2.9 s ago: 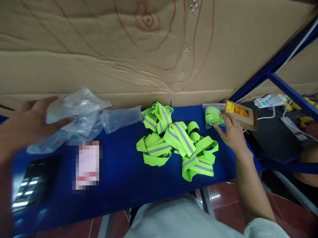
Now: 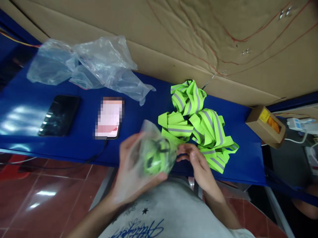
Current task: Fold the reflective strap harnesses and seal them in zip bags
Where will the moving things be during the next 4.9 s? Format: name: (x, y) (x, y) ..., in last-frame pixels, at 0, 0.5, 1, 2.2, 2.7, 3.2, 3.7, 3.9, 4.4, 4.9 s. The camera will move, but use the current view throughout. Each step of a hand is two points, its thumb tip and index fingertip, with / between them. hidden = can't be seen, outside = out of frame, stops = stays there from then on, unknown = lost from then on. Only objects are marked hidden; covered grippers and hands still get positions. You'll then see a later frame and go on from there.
clear zip bag: (144, 162) hidden hidden (113, 77) (115, 75) stops
neon reflective harness with black buckles: (158, 156) (197, 123) (221, 102) stops
neon reflective harness with black buckles: (175, 127) (175, 127) (175, 127) (175, 127) (178, 126) (180, 129) (181, 130) (184, 138) (195, 128) (189, 141)
left hand: (167, 170)/(150, 134) (174, 170)/(159, 136) (170, 175)/(170, 135) (128, 80)/(112, 63) (164, 132)/(181, 124) (172, 129)/(178, 117) (180, 137)/(180, 118) (180, 154)/(189, 121) (186, 145)/(198, 120) (189, 132)/(185, 131)

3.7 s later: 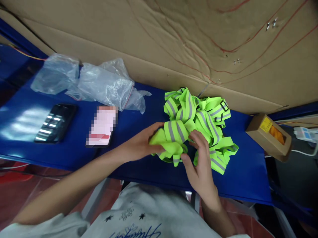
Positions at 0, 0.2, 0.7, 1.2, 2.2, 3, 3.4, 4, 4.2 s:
neon reflective harness with black buckles: (171, 141) (173, 150) (185, 139) (176, 153) (172, 154) (173, 160) stops
left hand: (168, 148)/(171, 127) (165, 168)/(178, 132) (173, 158)/(183, 133) (174, 145)/(173, 142) (173, 144)/(166, 128) (170, 155)/(177, 141) (168, 151)/(172, 143) (172, 155)/(177, 142) (177, 159)/(180, 139)
right hand: (182, 155)/(191, 135) (175, 162)/(189, 128) (187, 142)/(194, 129) (180, 155)/(200, 128) (193, 151)/(201, 122) (181, 156)/(182, 156) (176, 158)/(185, 135) (190, 147)/(180, 133) (191, 148)/(180, 133)

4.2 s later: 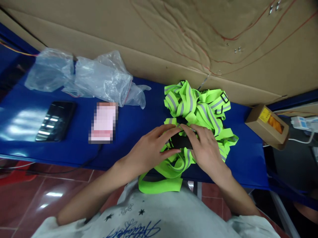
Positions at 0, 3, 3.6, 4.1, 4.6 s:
neon reflective harness with black buckles: (175, 152) (180, 141) (182, 141) (184, 144) (197, 146)
left hand: (180, 151)/(182, 131) (152, 137)/(162, 124) (172, 143)/(186, 139) (186, 160)/(194, 133) (185, 169)/(193, 134)
right hand: (193, 140)/(182, 126) (223, 149)/(219, 133) (208, 153)/(200, 134) (203, 150)/(202, 125) (211, 156)/(213, 107)

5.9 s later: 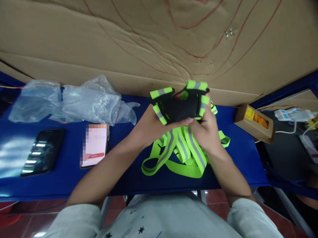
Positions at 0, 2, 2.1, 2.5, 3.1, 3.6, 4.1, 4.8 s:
neon reflective harness with black buckles: (180, 122) (185, 135) (189, 133) (190, 125) (191, 130) (181, 129) (175, 108) (145, 87)
left hand: (193, 122)/(189, 99) (188, 135)/(196, 119) (191, 136)/(198, 110) (195, 124)/(203, 119) (193, 141)/(197, 125) (188, 112)/(204, 122) (180, 98)/(192, 99) (148, 75)/(168, 74)
right hand: (182, 118)/(179, 107) (207, 168)/(195, 116) (196, 135)/(194, 102) (197, 111)/(195, 98) (201, 128)/(198, 99) (202, 119)/(184, 113) (188, 126)/(179, 114) (175, 130)/(179, 140)

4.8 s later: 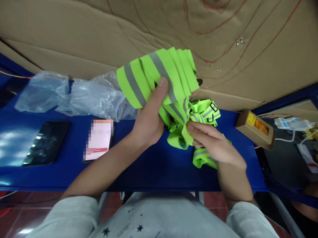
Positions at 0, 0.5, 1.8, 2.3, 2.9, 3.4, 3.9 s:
neon reflective harness with black buckles: (161, 86) (153, 85) (196, 122) (203, 123) (198, 122) (200, 123) (188, 109)
left hand: (166, 75)/(184, 76) (162, 73)/(169, 70) (208, 132)/(207, 130) (212, 139)/(216, 128) (207, 125)/(213, 119) (203, 136)/(206, 120) (185, 94)/(197, 103)
right hand: (185, 129)/(186, 139) (180, 136)/(175, 131) (208, 130)/(203, 105) (207, 117)/(211, 107) (211, 125)/(199, 110) (197, 128)/(200, 106) (188, 120)/(186, 104)

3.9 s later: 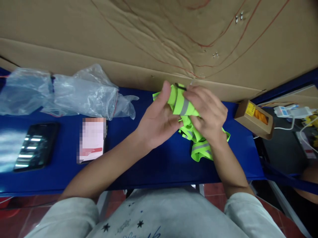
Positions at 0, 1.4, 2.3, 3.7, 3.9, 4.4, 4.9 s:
clear zip bag: (85, 97) (108, 110) (153, 141) (159, 135) (158, 130) (157, 128) (147, 130)
neon reflective harness with black buckles: (182, 101) (195, 133) (178, 172) (182, 146) (185, 145) (185, 142) (166, 141)
left hand: (177, 84)/(192, 95) (131, 128)/(125, 134) (161, 165)/(166, 167) (176, 161)/(175, 163) (165, 154)/(163, 159) (178, 164)/(171, 156) (175, 150)/(172, 140)
right hand: (183, 114)/(179, 96) (201, 142)/(196, 121) (186, 188)/(179, 159) (177, 152)/(188, 138) (180, 152)/(190, 138) (185, 148)/(194, 135) (172, 147)/(176, 137)

